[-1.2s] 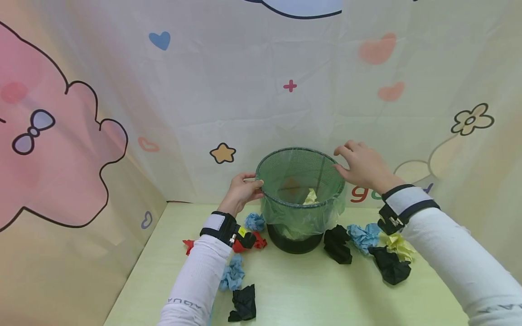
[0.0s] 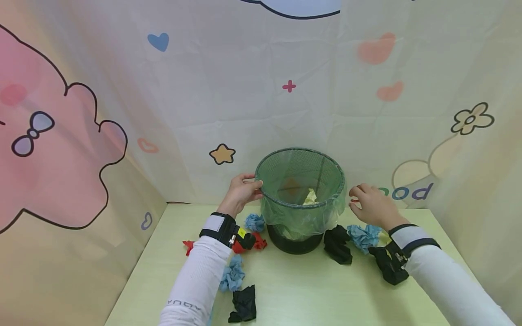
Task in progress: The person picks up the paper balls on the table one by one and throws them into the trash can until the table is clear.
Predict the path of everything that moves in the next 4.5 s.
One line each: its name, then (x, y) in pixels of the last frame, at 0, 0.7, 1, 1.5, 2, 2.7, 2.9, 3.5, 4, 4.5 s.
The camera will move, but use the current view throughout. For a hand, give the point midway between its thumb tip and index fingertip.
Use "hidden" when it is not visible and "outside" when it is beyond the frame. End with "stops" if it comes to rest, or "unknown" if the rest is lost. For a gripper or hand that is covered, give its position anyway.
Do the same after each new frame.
black paper ball: (338, 245) (338, 245) (338, 245) (332, 242) (330, 253) (330, 258) (330, 259) (335, 243) (344, 226) (353, 211)
right hand: (349, 198) (336, 220) (332, 226) (327, 234) (323, 245) (327, 249) (327, 249) (333, 236) (341, 221) (349, 207)

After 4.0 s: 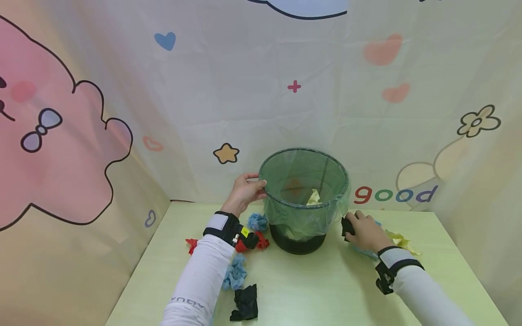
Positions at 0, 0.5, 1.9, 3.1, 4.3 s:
black paper ball: (347, 227) (357, 211) (365, 170) (328, 163) (303, 176)
right hand: (344, 222) (353, 208) (361, 170) (324, 161) (299, 174)

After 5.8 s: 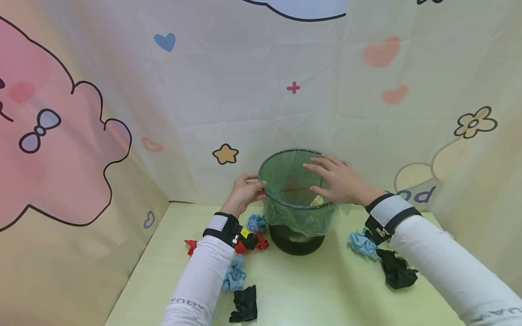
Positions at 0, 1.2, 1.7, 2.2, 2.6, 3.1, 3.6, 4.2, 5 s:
black paper ball: (397, 270) (397, 270) (397, 270) (397, 270) (387, 265) (384, 268) (379, 270) (379, 266) (383, 246)
right hand: (308, 176) (354, 192) (358, 218) (370, 239) (373, 250) (371, 260) (365, 263) (370, 257) (377, 237)

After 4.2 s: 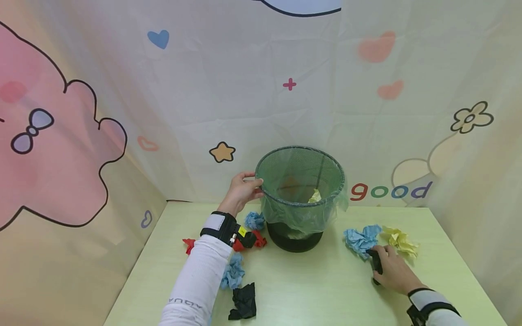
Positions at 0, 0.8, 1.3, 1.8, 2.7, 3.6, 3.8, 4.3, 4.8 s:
black paper ball: (376, 263) (380, 242) (378, 223) (374, 204) (364, 175) (340, 157) (335, 156) (319, 159) (305, 165)
right hand: (368, 254) (374, 234) (373, 217) (370, 200) (360, 173) (338, 155) (332, 154) (316, 155) (301, 161)

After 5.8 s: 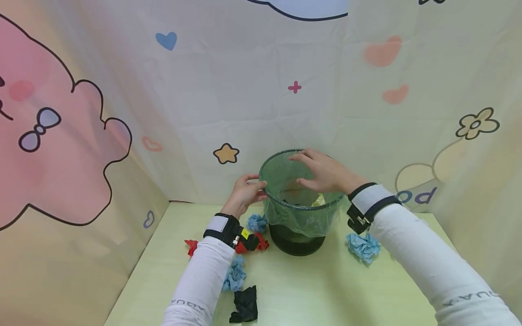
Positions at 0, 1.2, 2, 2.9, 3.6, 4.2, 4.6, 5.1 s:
light blue paper ball: (364, 247) (364, 247) (364, 247) (364, 247) (354, 246) (352, 260) stops
right hand: (295, 169) (330, 164) (350, 178) (348, 221) (344, 239) (343, 255) (346, 256) (347, 252)

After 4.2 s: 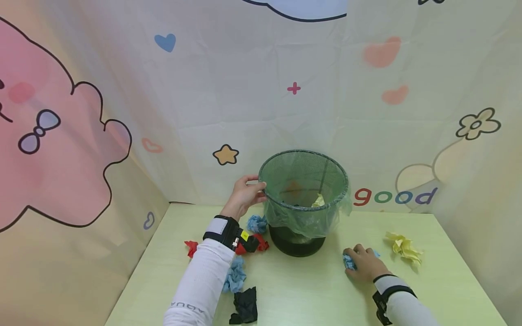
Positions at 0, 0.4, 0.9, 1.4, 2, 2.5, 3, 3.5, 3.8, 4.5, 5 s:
light blue paper ball: (352, 261) (351, 263) (351, 260) (357, 244) (365, 220) (366, 202) (366, 192) (361, 177) (358, 169) (333, 164) (318, 164)
right hand: (343, 256) (346, 257) (347, 253) (352, 239) (360, 217) (360, 200) (361, 190) (357, 177) (354, 169) (329, 164) (314, 165)

